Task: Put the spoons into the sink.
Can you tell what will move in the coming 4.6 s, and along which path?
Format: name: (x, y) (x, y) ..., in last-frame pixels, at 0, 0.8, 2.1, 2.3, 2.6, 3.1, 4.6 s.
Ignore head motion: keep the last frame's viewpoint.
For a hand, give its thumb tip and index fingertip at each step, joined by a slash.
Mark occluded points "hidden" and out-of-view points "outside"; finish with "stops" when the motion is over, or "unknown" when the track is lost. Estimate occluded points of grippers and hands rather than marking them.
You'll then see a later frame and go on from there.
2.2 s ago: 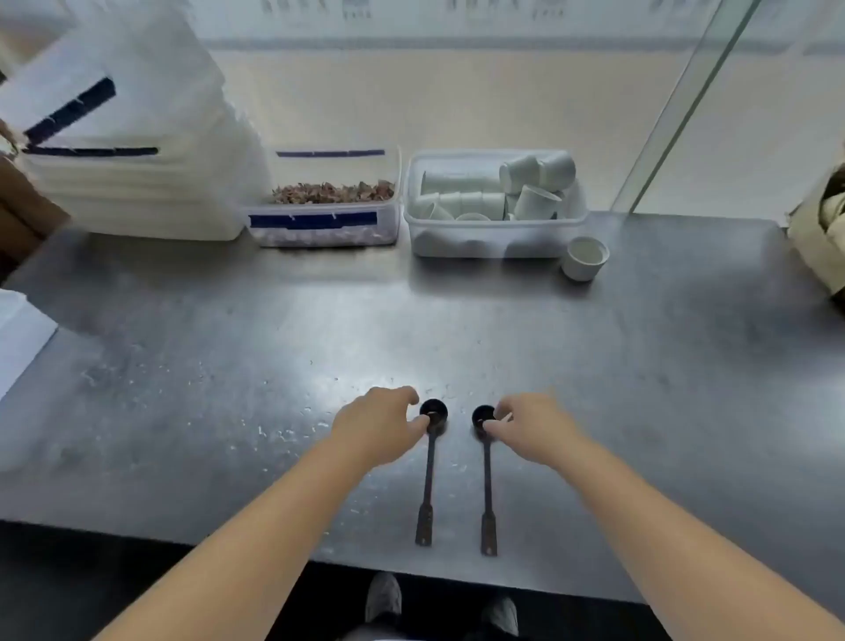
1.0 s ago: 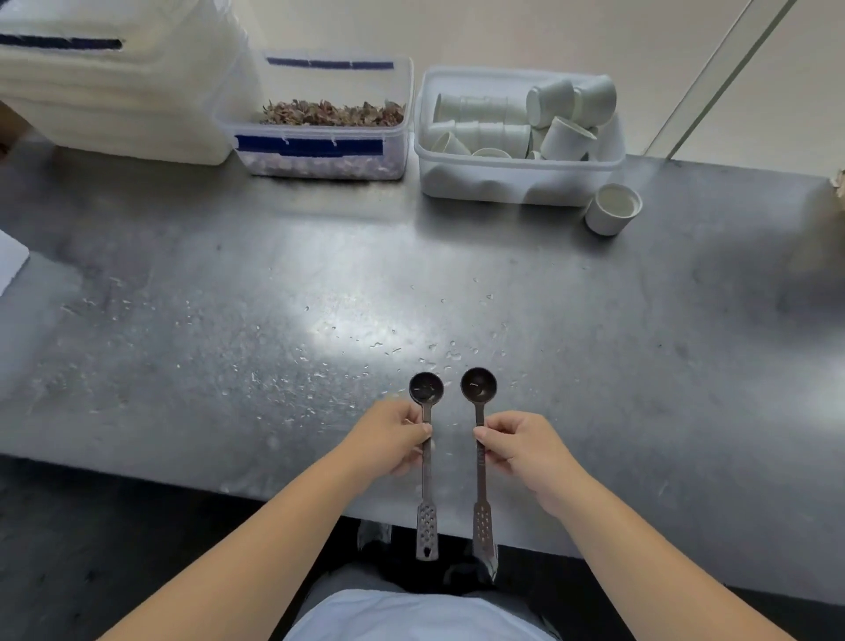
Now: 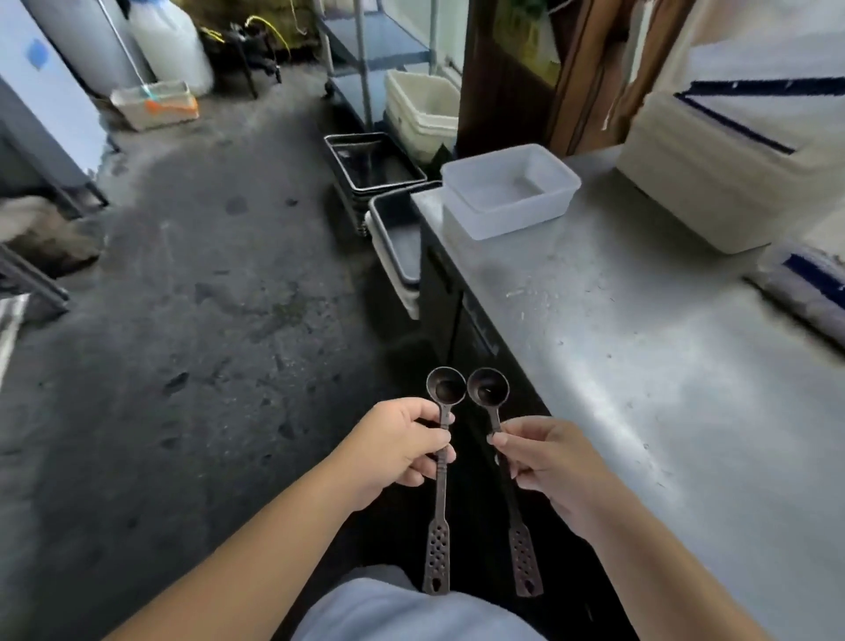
dark brown long-handled measuring spoon: (441, 478) (84, 351) outside outside outside outside outside
dark brown long-handled measuring spoon: (507, 480) (119, 305) outside outside outside outside outside
left hand: (442, 440)/(455, 426) (57, 333)/(65, 327) outside outside outside outside outside
right hand: (488, 437)/(487, 454) (107, 309)/(122, 316) outside outside outside outside outside

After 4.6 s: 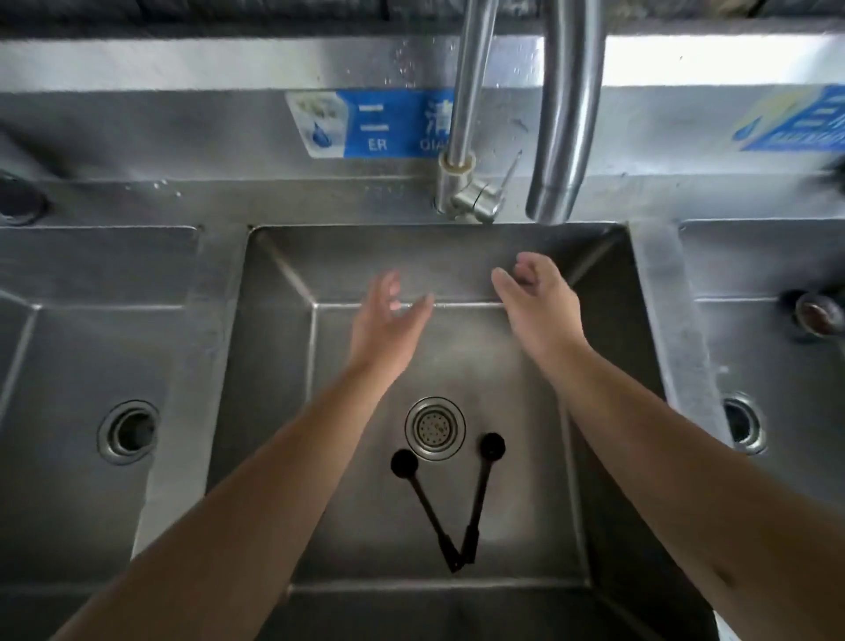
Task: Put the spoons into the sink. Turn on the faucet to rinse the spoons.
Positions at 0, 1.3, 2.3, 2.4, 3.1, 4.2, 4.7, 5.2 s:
dark brown long-handled measuring spoon: (481, 497) (481, 497) (479, 495) (479, 497) (493, 545) (483, 498) (498, 435) (508, 423)
steel faucet lever handle: (491, 198) (509, 191) (490, 201) stops
left hand: (429, 295)/(402, 272) (478, 173)/(460, 161) (471, 474)/(473, 476) (473, 477)/(476, 479) (472, 462)/(468, 459) (479, 411)/(492, 430) (494, 359)/(511, 363) (500, 335)/(523, 336)
right hand: (495, 270)/(512, 260) (499, 189)/(485, 203) (472, 472)/(476, 475) (473, 474)/(474, 483) (476, 509)/(464, 511) (473, 437)/(459, 434) (498, 370)/(478, 384) (491, 359)/(476, 355)

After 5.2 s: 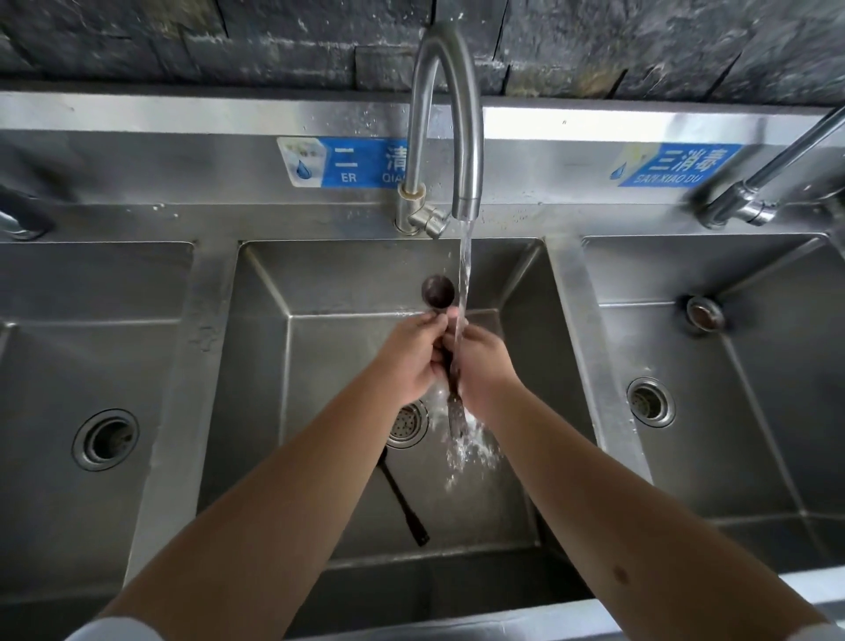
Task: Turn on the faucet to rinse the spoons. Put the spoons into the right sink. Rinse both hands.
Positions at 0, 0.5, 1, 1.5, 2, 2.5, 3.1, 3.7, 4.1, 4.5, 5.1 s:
dark brown long-handled measuring spoon: (449, 358) (461, 475) (464, 450) (461, 331) (456, 351) (495, 471) (664, 411) (672, 469) (644, 472) (652, 458) (652, 458)
left hand: (448, 319)/(465, 318) (451, 435)/(457, 439) (450, 413)/(465, 409) (447, 294)/(465, 293) (442, 313)/(456, 314) (479, 433)/(482, 439) (631, 379)/(644, 380) (656, 458)/(660, 455) (641, 463)/(641, 460) (672, 433)/(644, 416) (575, 384)/(542, 342)
right hand: (442, 338)/(430, 334) (449, 447)/(438, 437) (453, 419)/(436, 421) (444, 304)/(433, 304) (438, 348)/(433, 343) (481, 460)/(469, 460) (637, 404)/(625, 402) (670, 471)/(678, 467) (648, 473)/(641, 470) (679, 440)/(676, 450) (564, 389)/(561, 337)

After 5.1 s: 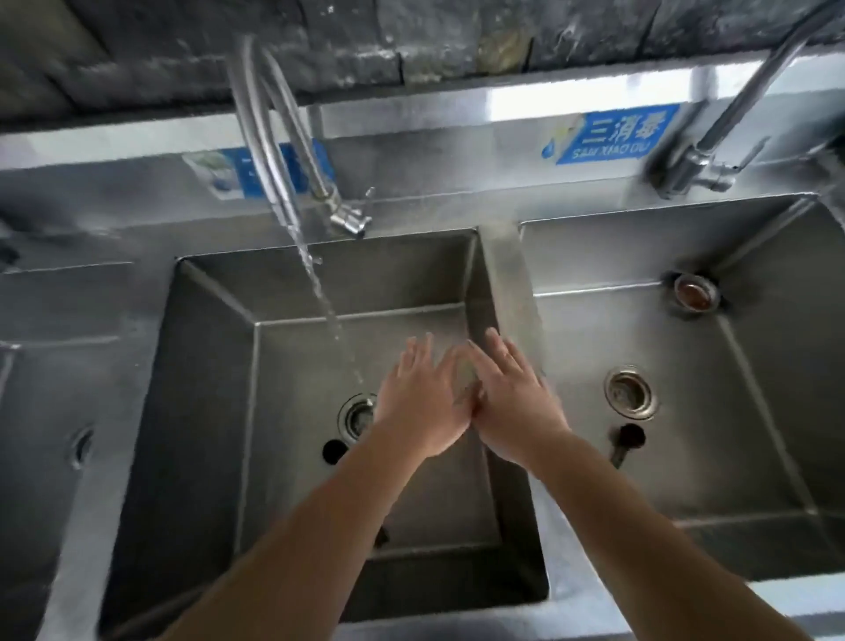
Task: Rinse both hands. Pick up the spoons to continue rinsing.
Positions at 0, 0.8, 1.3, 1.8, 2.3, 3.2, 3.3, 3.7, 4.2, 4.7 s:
dark brown long-handled measuring spoon: (341, 460) (352, 490) (378, 494) (394, 482) (394, 479) (361, 426) (363, 410) (361, 357) (340, 301) (367, 386)
left hand: (478, 381)/(456, 338) (334, 473)/(333, 475) (360, 449)/(367, 440) (386, 427)/(384, 429) (372, 428)/(383, 423) (355, 395)/(362, 397) (354, 385)/(364, 386) (352, 329)/(363, 326) (330, 265)/(343, 257) (357, 350)/(364, 356)
right hand: (471, 387)/(469, 333) (339, 482)/(346, 480) (362, 471)/(354, 476) (373, 459)/(363, 468) (374, 453)/(364, 459) (352, 407)/(332, 409) (355, 396)/(337, 397) (354, 327)/(331, 349) (335, 278)/(312, 288) (342, 378)/(340, 368)

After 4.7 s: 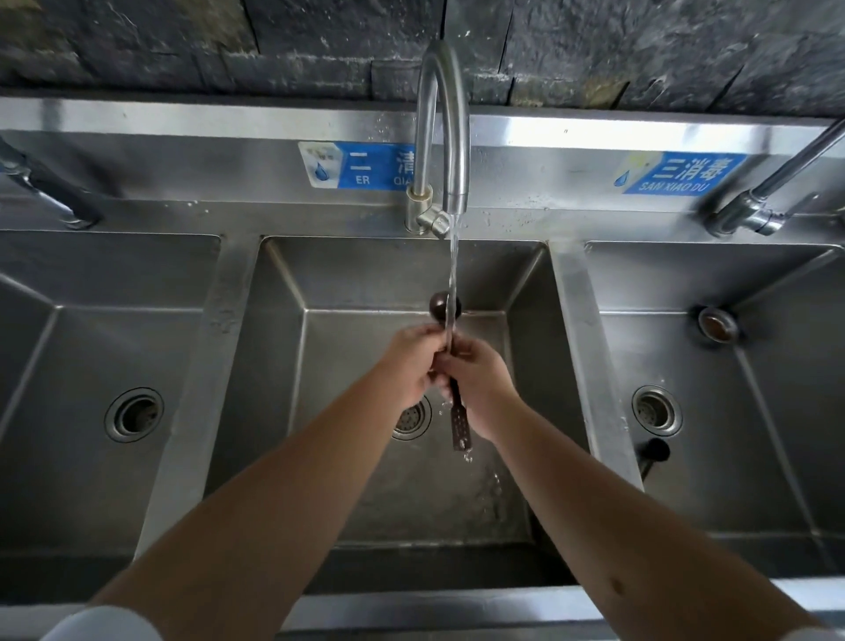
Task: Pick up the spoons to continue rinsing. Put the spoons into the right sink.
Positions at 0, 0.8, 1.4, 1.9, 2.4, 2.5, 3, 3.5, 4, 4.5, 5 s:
dark brown long-handled measuring spoon: (453, 373) (456, 441) (449, 338) (438, 277) (448, 420) (457, 445) (478, 478) (544, 455) (709, 418) (620, 461) (620, 460)
left hand: (450, 338)/(459, 344) (446, 407)/(450, 407) (446, 312)/(459, 318) (436, 247)/(447, 246) (442, 389)/(451, 394) (443, 412)/(452, 419) (465, 451)/(474, 451) (536, 422)/(543, 428) (702, 392)/(707, 386) (624, 444)/(616, 438) (623, 436)/(608, 431)
right hand: (436, 362)/(435, 353) (447, 418)/(433, 431) (446, 316)/(429, 331) (434, 251)/(417, 262) (438, 404)/(425, 410) (439, 431)/(432, 440) (468, 462)/(454, 468) (533, 433)/(520, 452) (705, 405)/(700, 414) (623, 447)/(624, 461) (631, 454)/(632, 469)

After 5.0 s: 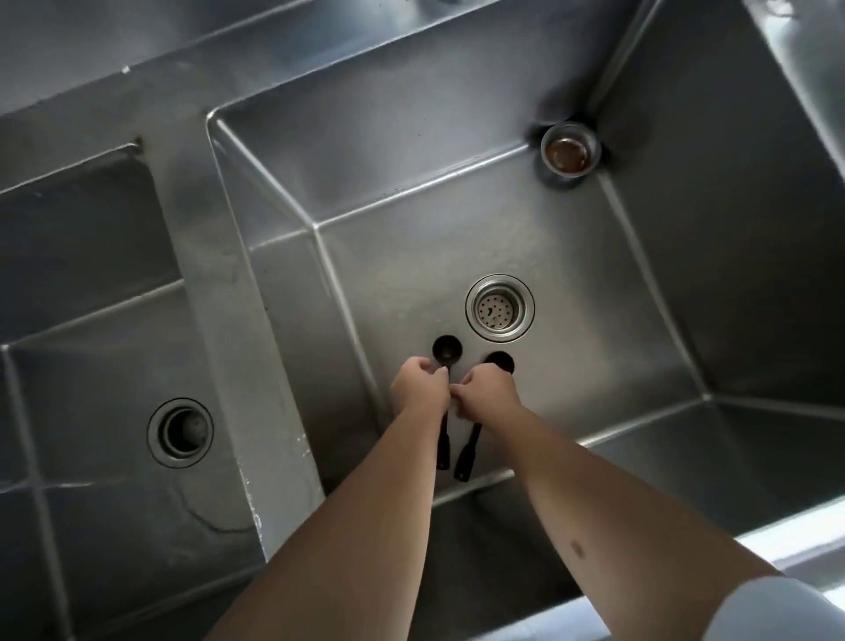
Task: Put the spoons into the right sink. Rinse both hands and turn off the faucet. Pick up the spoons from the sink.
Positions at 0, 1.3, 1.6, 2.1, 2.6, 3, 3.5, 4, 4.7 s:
dark brown long-handled measuring spoon: (445, 403) (425, 385) stops
left hand: (442, 371)/(431, 366) outside outside outside outside outside outside outside (446, 430)/(450, 407)
right hand: (453, 393)/(458, 411) outside outside unknown

